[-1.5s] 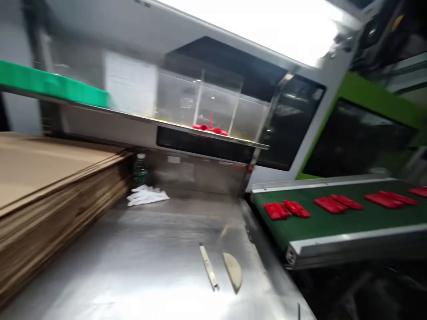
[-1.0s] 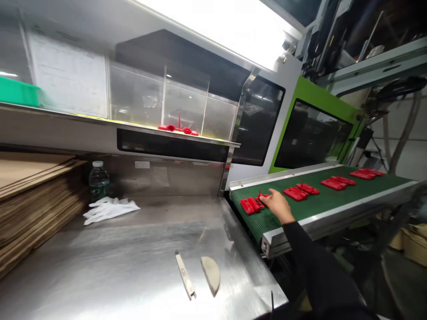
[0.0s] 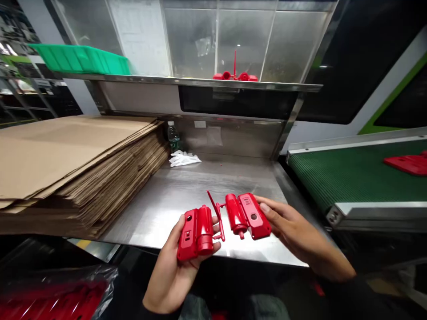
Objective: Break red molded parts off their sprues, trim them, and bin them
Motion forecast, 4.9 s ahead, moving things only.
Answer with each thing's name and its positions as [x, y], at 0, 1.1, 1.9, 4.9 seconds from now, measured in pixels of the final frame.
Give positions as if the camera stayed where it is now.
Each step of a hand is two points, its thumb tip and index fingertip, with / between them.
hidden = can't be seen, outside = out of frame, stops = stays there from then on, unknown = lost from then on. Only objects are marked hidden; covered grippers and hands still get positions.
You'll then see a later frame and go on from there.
red molded plastic housing: [195, 234] [253, 250] [197, 232] [201, 258]
red molded plastic housing: [248, 215] [283, 220] [249, 233] [224, 217]
thin red plastic sprue: [219, 219] [288, 242] [220, 232] hidden
left hand: [188, 218]/[203, 214] [237, 227]/[253, 212] [202, 218]/[209, 213] [214, 242]/[202, 250]
right hand: [264, 203]/[251, 194] [292, 214]/[278, 199] [257, 231]/[245, 213] [234, 207]/[238, 207]

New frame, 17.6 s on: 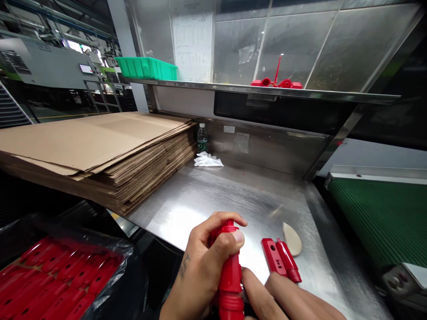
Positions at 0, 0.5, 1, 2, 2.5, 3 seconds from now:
red molded plastic housing: [280, 260] [280, 260] [280, 260] [280, 260] [280, 260] [279, 250]
red molded plastic housing: [229, 271] [238, 269] [223, 255] [210, 236] [206, 230] [233, 253]
slim utility knife: hidden hidden [266, 276] [245, 235] [241, 226] [245, 218]
left hand: [242, 231]/[246, 226] [261, 251]/[263, 233] [235, 224]/[242, 216] unknown

